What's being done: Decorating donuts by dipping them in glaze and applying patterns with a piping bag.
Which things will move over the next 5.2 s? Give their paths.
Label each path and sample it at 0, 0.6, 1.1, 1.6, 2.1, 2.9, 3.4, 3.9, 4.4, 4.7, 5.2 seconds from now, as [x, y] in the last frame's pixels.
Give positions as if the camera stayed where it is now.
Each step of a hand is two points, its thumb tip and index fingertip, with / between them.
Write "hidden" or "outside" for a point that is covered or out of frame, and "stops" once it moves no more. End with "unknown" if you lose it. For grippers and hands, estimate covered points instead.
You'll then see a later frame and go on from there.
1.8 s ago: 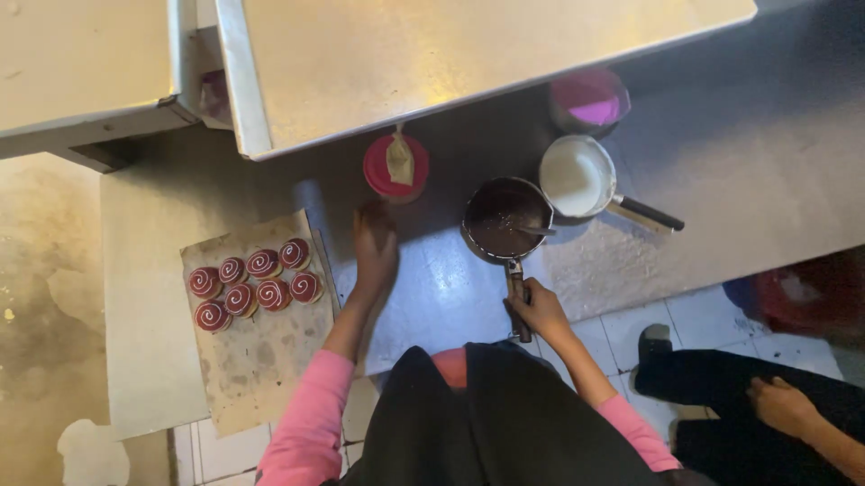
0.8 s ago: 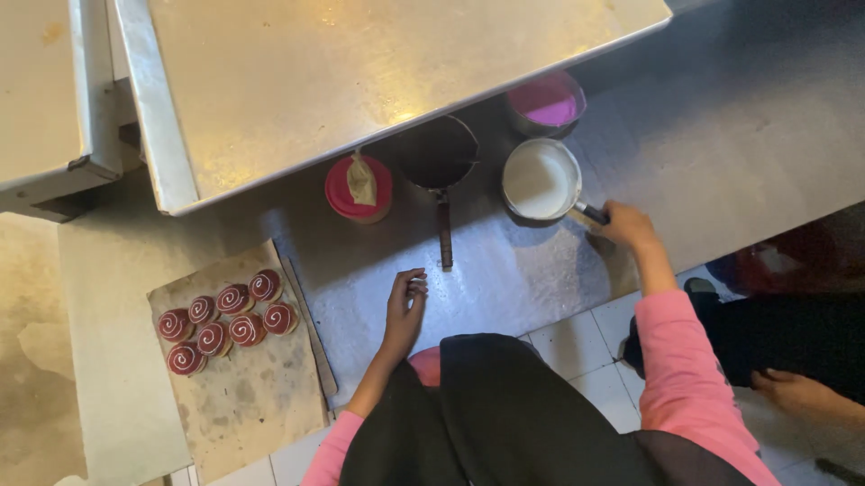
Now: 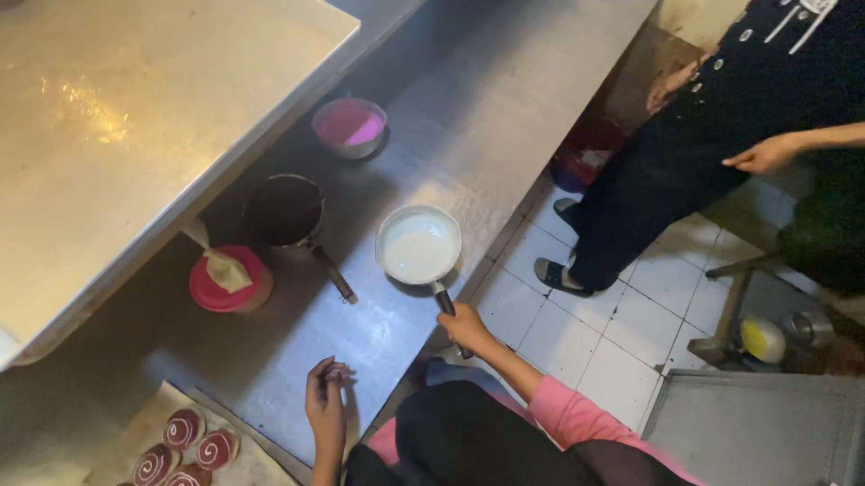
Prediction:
saucepan of white glaze: [418, 246] [339, 322] [307, 336] [301, 306] [299, 308] [298, 315] [280, 316] [282, 313] [285, 325] [279, 312] [279, 312]
small round donut: hidden hidden hidden outside outside [46, 66] [243, 344] [268, 326] [259, 315] [284, 301] [281, 278]
small round donut: hidden hidden hidden outside outside [37, 235] [37, 235] [37, 235] [37, 235] [37, 235] hidden
left hand: [334, 369]/[332, 357] [327, 404]/[325, 391] [357, 399]/[357, 391] [334, 377]/[322, 367] [339, 378]/[328, 371] [344, 393]/[316, 383] [338, 398]/[303, 389] [332, 418]/[307, 411] [335, 413]/[310, 404] [293, 449]/[270, 436] outside
right hand: [438, 316]/[445, 324] [377, 376]/[388, 385] [253, 457]/[256, 419] outside outside [63, 21]/[90, 51] [255, 313]/[252, 315] [286, 328]/[273, 315] [278, 302]/[280, 293] [301, 284]/[305, 280] [304, 273]/[291, 272]

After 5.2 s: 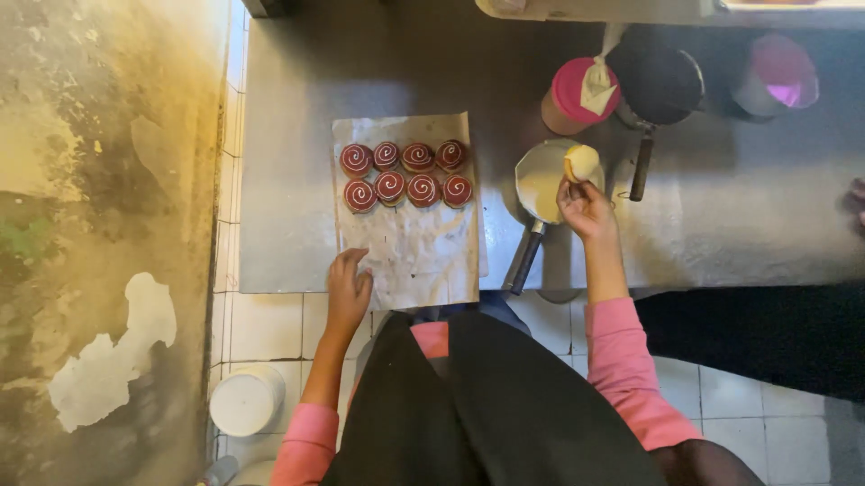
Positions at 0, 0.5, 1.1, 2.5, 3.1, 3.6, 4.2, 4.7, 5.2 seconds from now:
small round donut: [581, 163] [400, 223] [379, 226] stops
small round donut: hidden hidden hidden [730, 171] [688, 197] [650, 223] [609, 185] [565, 195] [608, 186]
left hand: [368, 272]/[365, 250] [371, 277]/[356, 256] [368, 279]/[354, 256] [332, 242]/[321, 224] [331, 242]/[324, 227] [331, 246]/[327, 233] [326, 247]/[325, 235] stops
right hand: [584, 176]/[575, 164] [430, 224]/[428, 218] [401, 222]/[398, 222] [789, 197]/[754, 105] [756, 214]/[661, 176] [614, 255]/[679, 195] [598, 205]/[620, 163] [550, 206]/[572, 185] [610, 189]/[617, 176]

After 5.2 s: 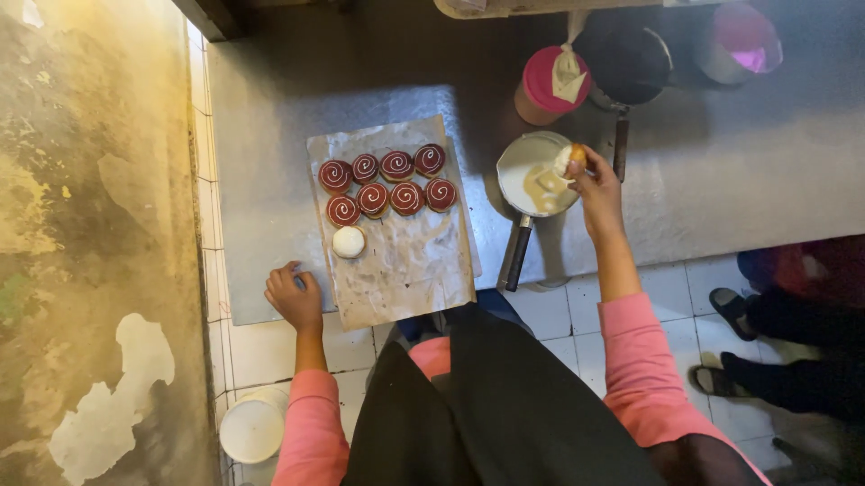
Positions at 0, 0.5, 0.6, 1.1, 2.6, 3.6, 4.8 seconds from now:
small round donut: [570, 161] [573, 156] [564, 161] [404, 239] [369, 259] stops
small round donut: hidden hidden hidden hidden hidden outside [515, 180]
left hand: [300, 273]/[298, 263] [301, 273]/[299, 263] [303, 273]/[300, 262] [304, 275]/[300, 267] [323, 279]/[312, 271] [287, 273]/[279, 263] [279, 265]/[270, 255]
right hand: [572, 163]/[577, 148] [586, 168]/[579, 155] [575, 174]/[565, 162] [426, 240]/[418, 234] outside outside [508, 185]/[519, 168]

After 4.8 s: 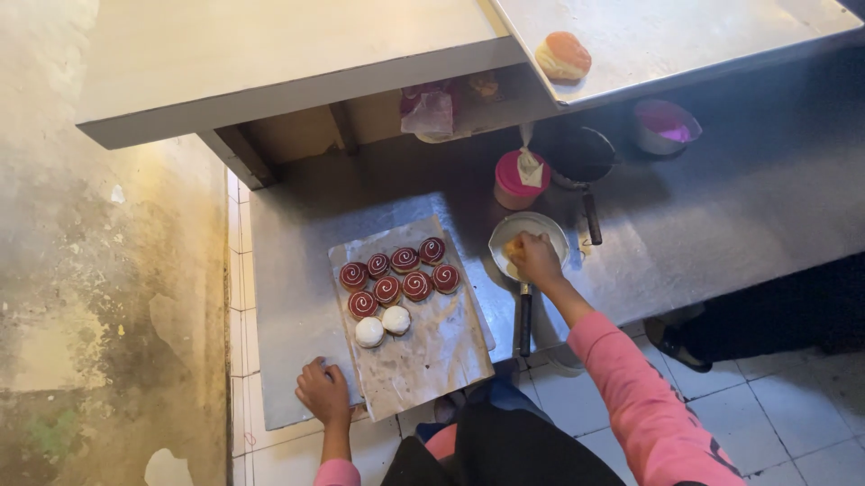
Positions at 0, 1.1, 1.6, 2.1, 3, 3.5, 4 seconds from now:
small round donut: [516, 250] [542, 230] [541, 235] [444, 297] [425, 304] stops
left hand: [329, 367]/[321, 359] [326, 364]/[321, 356] [327, 368]/[323, 360] [326, 367]/[321, 359] [315, 353]/[311, 345] [389, 282]/[382, 272] [501, 282]/[496, 270]
right hand: [513, 257]/[518, 242] [545, 232]/[548, 232] [552, 243]/[546, 236] [462, 293]/[452, 292] [445, 316]/[437, 313] [633, 292]/[624, 289] [731, 278]/[722, 275]

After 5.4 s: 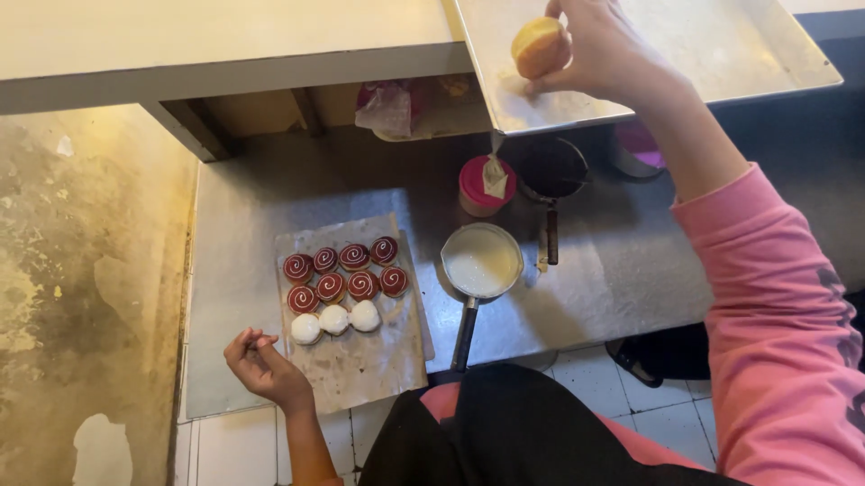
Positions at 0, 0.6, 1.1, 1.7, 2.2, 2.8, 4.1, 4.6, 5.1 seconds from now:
small round donut: [541, 47] [547, 80] [568, 196] [475, 256] [513, 227] [467, 245] [386, 297] stops
left hand: [262, 340]/[251, 333] [261, 340]/[253, 332] [256, 350]/[250, 343] [261, 354]/[256, 348] [258, 364]/[254, 357] [299, 367]/[295, 359] [419, 355]/[420, 344] [380, 350]/[379, 339] [377, 362]/[375, 354]
right hand: [530, 99]/[545, 34] [557, 98]/[560, 57] [581, 206]/[557, 160] [472, 266]/[475, 245] [527, 233]/[520, 227] [472, 261]/[463, 242] [504, 271]/[474, 259] outside outside

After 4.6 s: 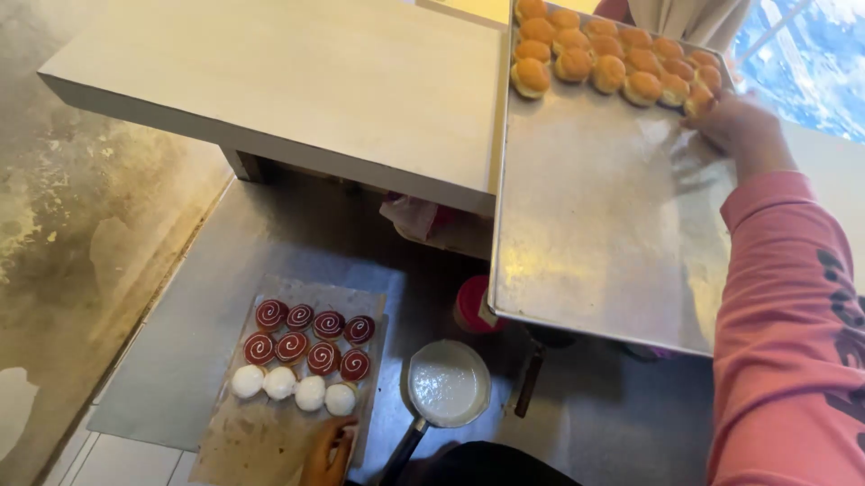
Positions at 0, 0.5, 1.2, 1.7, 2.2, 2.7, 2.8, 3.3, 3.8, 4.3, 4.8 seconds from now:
small round donut: [703, 100] [693, 167] [674, 300] [671, 396] [490, 357] [483, 362] [489, 358] [505, 368] [500, 370] [500, 361] [492, 356]
small round donut: [673, 90] [702, 101] [618, 276] [618, 276] [618, 276] [618, 276] [618, 276] [618, 276] [618, 276] hidden hidden
left hand: [349, 436]/[354, 423] [344, 441]/[346, 431] [346, 454]/[354, 443] [323, 464]/[330, 454] [370, 428]/[376, 429] [377, 424]/[385, 427] [373, 413]/[381, 412] [386, 290]/[388, 271] [377, 301]/[384, 290] [376, 297]/[385, 280] [333, 357]/[333, 333]
right hand: [684, 131]/[715, 107] [698, 108]/[713, 100] [675, 319]/[672, 264] [667, 426]/[643, 376] [485, 367]/[499, 350] [476, 369]/[490, 356] [483, 366]/[498, 356] [520, 383]/[513, 375] [508, 390]/[502, 380] [502, 383]/[501, 371] [487, 373]/[483, 361]

